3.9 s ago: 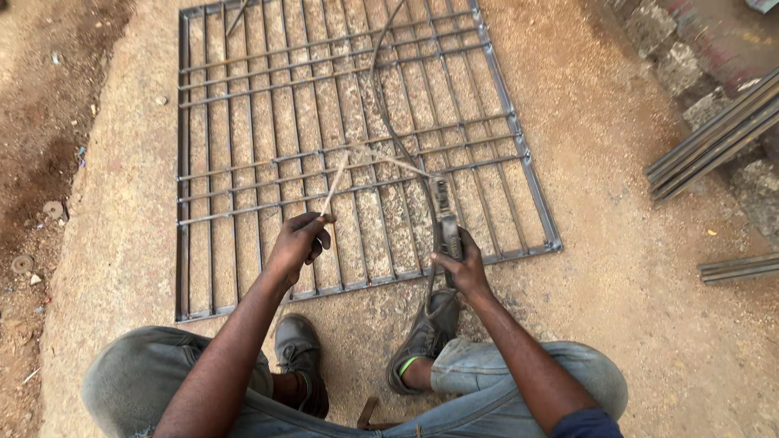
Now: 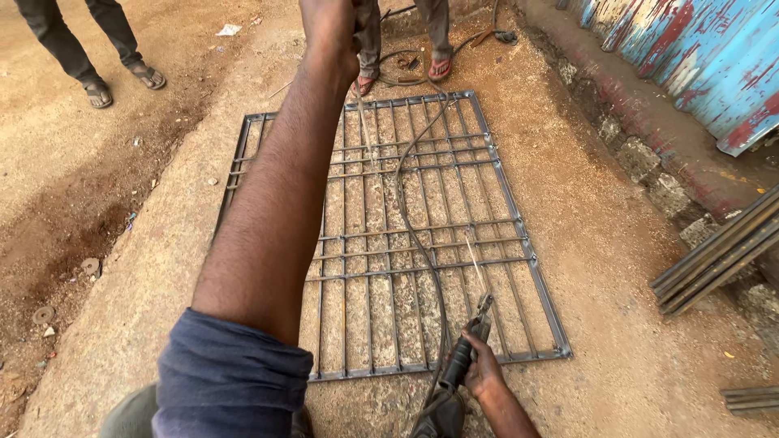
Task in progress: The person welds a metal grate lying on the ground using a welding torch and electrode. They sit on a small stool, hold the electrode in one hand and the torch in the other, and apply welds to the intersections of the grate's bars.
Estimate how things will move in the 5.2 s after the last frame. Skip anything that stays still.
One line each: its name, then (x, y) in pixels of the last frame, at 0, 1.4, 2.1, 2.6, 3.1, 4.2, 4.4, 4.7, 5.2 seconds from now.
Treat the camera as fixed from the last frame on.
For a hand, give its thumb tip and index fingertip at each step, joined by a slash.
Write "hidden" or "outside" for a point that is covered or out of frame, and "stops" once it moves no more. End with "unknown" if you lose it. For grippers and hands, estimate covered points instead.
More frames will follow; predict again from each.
black welding electrode holder with cable: (467, 343) (453, 328) (433, 325) (418, 332) (386, 311) (288, 383) (273, 403) (253, 412) (254, 419)
spare welding electrode rod: (362, 116) hidden (293, 353) outside outside (196, 428) stops
short angle iron piece: hidden hidden (283, 302) (262, 408) outside (215, 410) stops
short angle iron piece with rusty end: hidden hidden (302, 341) (252, 415) hidden outside stops
right hand: (459, 323)/(458, 333) (447, 312)/(444, 326) (428, 322)/(426, 314) (429, 314)/(413, 317) (408, 299)/(385, 300) (269, 428)/(299, 377) outside/(283, 391) outside/(262, 398) outside/(265, 403)

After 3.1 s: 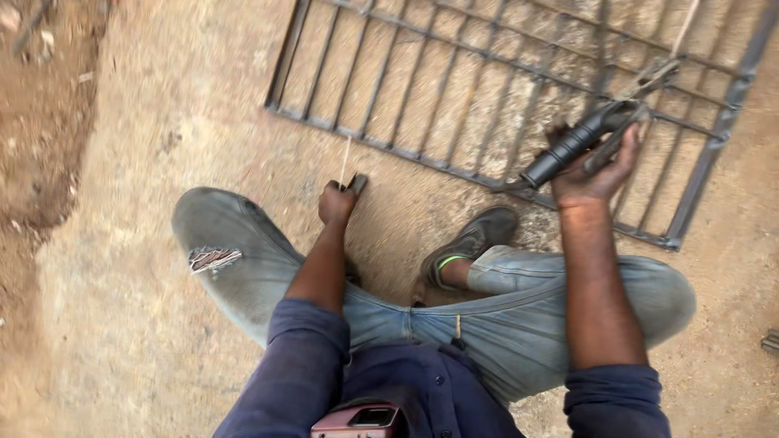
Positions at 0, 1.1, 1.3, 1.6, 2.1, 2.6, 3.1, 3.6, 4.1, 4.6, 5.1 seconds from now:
black welding electrode holder with cable: (593, 129) (430, 151) (403, 162) (379, 160) (377, 166) (374, 168) (373, 168) (372, 167) (371, 165) (380, 163) (376, 161)
spare welding electrode rod: (342, 180) (306, 146) (307, 148) (307, 147) (306, 148) (307, 147) (308, 148) (306, 147) stops
short angle iron piece: (358, 185) (325, 138) (326, 139) (326, 138) (324, 140) (326, 140) (327, 140) (326, 140) (324, 141) (320, 140) (312, 137)
left hand: (355, 185)/(345, 185) (316, 142)/(313, 142) (317, 143)/(314, 142) (317, 145)/(315, 143) (316, 142)/(314, 141) (317, 143)/(315, 143) (317, 143)/(315, 143) (317, 138)/(314, 142) (315, 140)/(312, 142) (309, 141)/(306, 143) (319, 145)/(302, 141)
right hand: (642, 128)/(596, 114) (403, 184)/(438, 149) (379, 196)/(413, 154) (359, 191)/(389, 151) (359, 193)/(389, 157) (359, 196)/(385, 157) (358, 196)/(383, 157) (358, 197)/(381, 155) (354, 194)/(380, 154) stops

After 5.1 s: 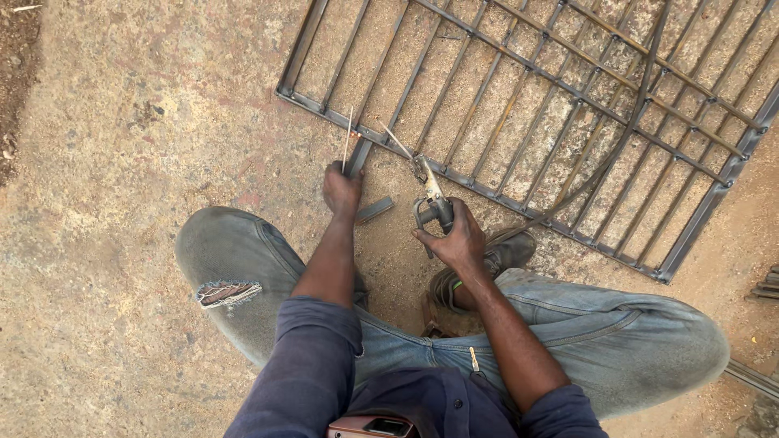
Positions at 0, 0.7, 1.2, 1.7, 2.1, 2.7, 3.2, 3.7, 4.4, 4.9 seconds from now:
black welding electrode holder with cable: (437, 201) (441, 199) (472, 192) (484, 196) (442, 200) (424, 221) (425, 217) (422, 212) (423, 217) (417, 240)
spare welding electrode rod: (344, 164) (344, 177) (347, 137) (361, 148) (312, 152) (314, 150) (319, 146) (323, 143) (327, 143) (316, 163)
short angle iron piece: (358, 157) (378, 169) stops
left hand: (365, 167)/(345, 159) (363, 169)/(343, 158) (351, 120)/(346, 123) (384, 130)/(371, 120) (354, 123)/(351, 115) (342, 139)/(358, 127) (343, 132)/(361, 120) (348, 128)/(359, 124) (351, 127)/(356, 125) (342, 149)/(351, 143)
right hand: (411, 231)/(444, 196) (414, 230)/(448, 197) (452, 192)/(462, 179) (467, 209)/(476, 176) (436, 231)/(454, 189) (426, 250)/(438, 204) (423, 249)/(433, 210) (417, 243)/(427, 194) (415, 245)/(425, 193) (419, 267)/(425, 221)

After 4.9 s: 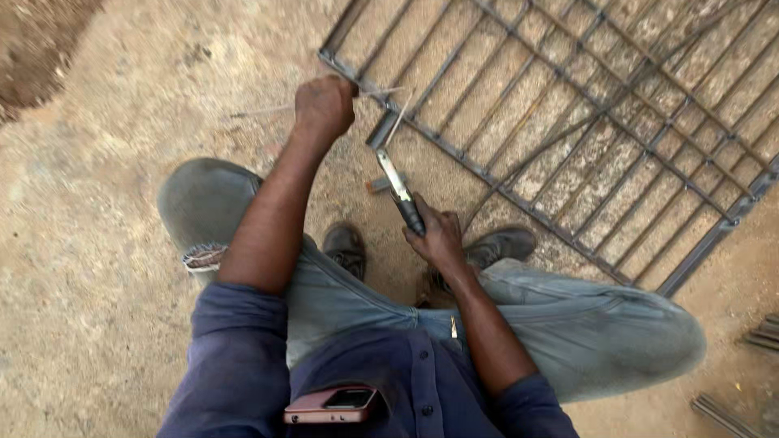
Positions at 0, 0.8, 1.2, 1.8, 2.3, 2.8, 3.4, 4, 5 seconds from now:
black welding electrode holder with cable: (403, 198) (387, 203) stops
spare welding electrode rod: (319, 103) (312, 97) (310, 100) (307, 101) stops
left hand: (346, 94)/(356, 92) (343, 87)/(351, 81) (339, 95)/(345, 87) (334, 97)/(341, 89) (337, 96)/(341, 90) (337, 100)/(345, 94) (330, 101)/(334, 90) (333, 101)/(338, 93) (338, 102)/(341, 97)
right hand: (399, 226)/(414, 181) (387, 233)/(394, 186) stops

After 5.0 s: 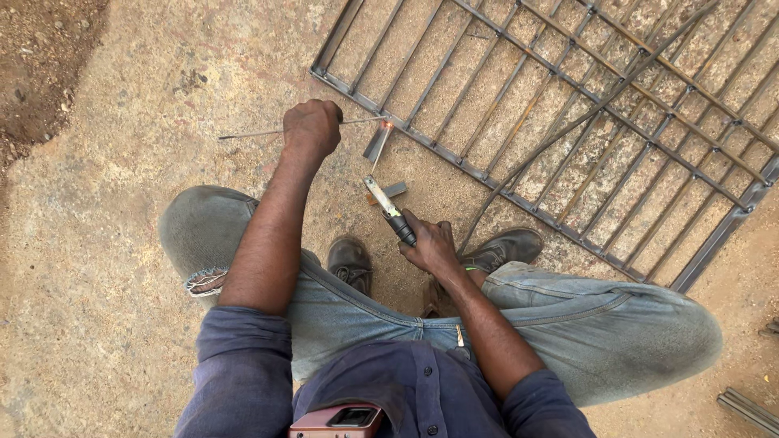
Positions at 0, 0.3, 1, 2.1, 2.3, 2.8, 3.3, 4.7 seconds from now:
black welding electrode holder with cable: (392, 214) (394, 213) (394, 213) (397, 213) (397, 210) (426, 200) stops
right hand: (395, 247)/(399, 202) (394, 246)/(402, 199) (396, 246)/(402, 201) (401, 242)/(403, 198) (403, 244)/(405, 197) (455, 220)/(430, 181) (455, 222)/(434, 186) (448, 220)/(430, 182)

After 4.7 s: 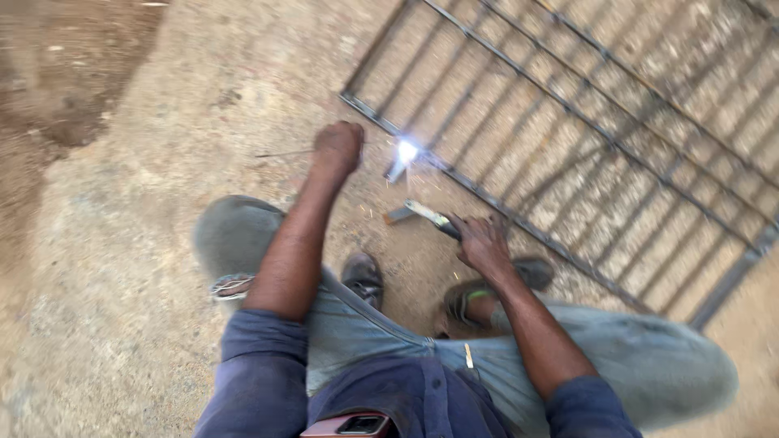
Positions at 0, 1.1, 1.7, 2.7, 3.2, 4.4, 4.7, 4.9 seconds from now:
black welding electrode holder with cable: (443, 223) (437, 205) (444, 210) (444, 217) (451, 224) (444, 221) stops
spare welding electrode rod: (329, 148) (263, 59) outside (330, 126) (361, 160) stops
left hand: (355, 144)/(358, 136) (289, 57)/(277, 52) outside/(3, 59) (344, 120)/(351, 110) (375, 158)/(384, 134) (347, 161)/(367, 140) stops
right hand: (461, 244)/(445, 207) (453, 221)/(438, 178) (455, 232)/(437, 186) (441, 222)/(432, 185) (465, 240)/(450, 207) (464, 240)/(444, 203) stops

